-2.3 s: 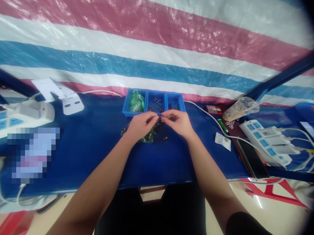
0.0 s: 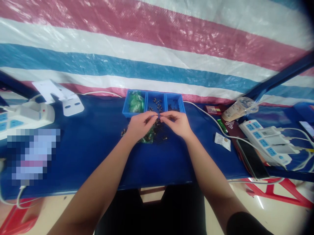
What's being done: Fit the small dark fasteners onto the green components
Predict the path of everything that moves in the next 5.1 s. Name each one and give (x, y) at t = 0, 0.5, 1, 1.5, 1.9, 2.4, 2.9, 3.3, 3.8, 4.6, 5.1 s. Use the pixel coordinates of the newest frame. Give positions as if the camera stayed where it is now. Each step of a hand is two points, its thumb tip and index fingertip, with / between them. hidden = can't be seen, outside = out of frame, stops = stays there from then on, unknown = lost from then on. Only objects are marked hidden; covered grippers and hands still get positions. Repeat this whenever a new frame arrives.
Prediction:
small dark plastic part: (159, 116) (159, 116) (160, 114) (160, 113) (159, 114) (160, 115) (174, 108) hidden hidden hidden hidden
small dark plastic part: hidden hidden hidden hidden hidden hidden hidden hidden (165, 120) (159, 116) (161, 116)
right hand: (161, 119)/(160, 115) (161, 118)/(158, 116) (161, 116)/(158, 119) (163, 114)/(162, 113) (162, 116)/(161, 113) (163, 116)/(162, 115) (177, 109)/(175, 107) (166, 125)/(162, 124) (168, 124)/(166, 124) (163, 120)/(161, 116) (163, 118)/(162, 115)

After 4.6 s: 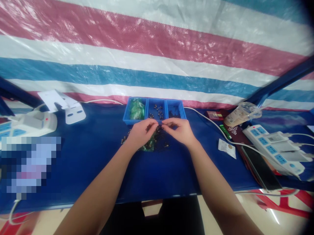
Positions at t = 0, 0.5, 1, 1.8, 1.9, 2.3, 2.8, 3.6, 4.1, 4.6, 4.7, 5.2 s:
left hand: (157, 126)/(157, 125) (157, 127)/(158, 123) (156, 126)/(156, 123) (156, 126)/(156, 123) (156, 125)/(156, 124) (156, 126)/(157, 122) (156, 125)/(157, 122) (157, 126)/(157, 125) (156, 125)/(156, 123) (157, 125)/(157, 123) (158, 126)/(158, 123) (158, 128)/(162, 121)

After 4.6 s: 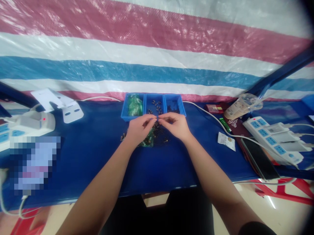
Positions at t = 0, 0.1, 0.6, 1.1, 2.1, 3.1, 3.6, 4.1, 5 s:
small dark plastic part: (158, 118) (157, 118) (157, 118) (157, 118) (170, 112) hidden hidden hidden hidden
small dark plastic part: hidden hidden hidden hidden hidden (161, 122) hidden hidden (157, 117)
right hand: (159, 121)/(158, 118) (159, 121)/(157, 120) (157, 121)/(156, 122) (158, 121)/(159, 119) (171, 112)/(171, 114) (165, 125)/(162, 125) unknown

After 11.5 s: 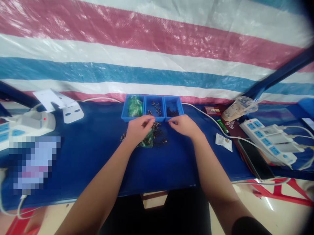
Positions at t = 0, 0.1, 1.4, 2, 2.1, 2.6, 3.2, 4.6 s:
left hand: (153, 121)/(153, 120) (153, 121)/(153, 119) (156, 126)/(158, 125) (153, 123)/(154, 121) stops
right hand: (171, 125)/(167, 125) (171, 127)/(167, 125) (161, 125)/(160, 124) (158, 123)/(157, 120) (158, 122)/(157, 119) (157, 121)/(157, 118) stops

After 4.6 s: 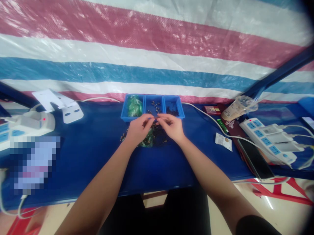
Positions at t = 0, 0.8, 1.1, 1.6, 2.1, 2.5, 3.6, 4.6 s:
small dark plastic part: (156, 117) (156, 118) (156, 118) (156, 118) (156, 118) (155, 118) (167, 112) hidden
right hand: (158, 120)/(157, 116) (158, 121)/(157, 116) (158, 121)/(157, 116) (158, 121)/(157, 117) (158, 120)/(158, 117) (158, 121)/(157, 117) (167, 113)/(168, 110) (163, 133)/(160, 131)

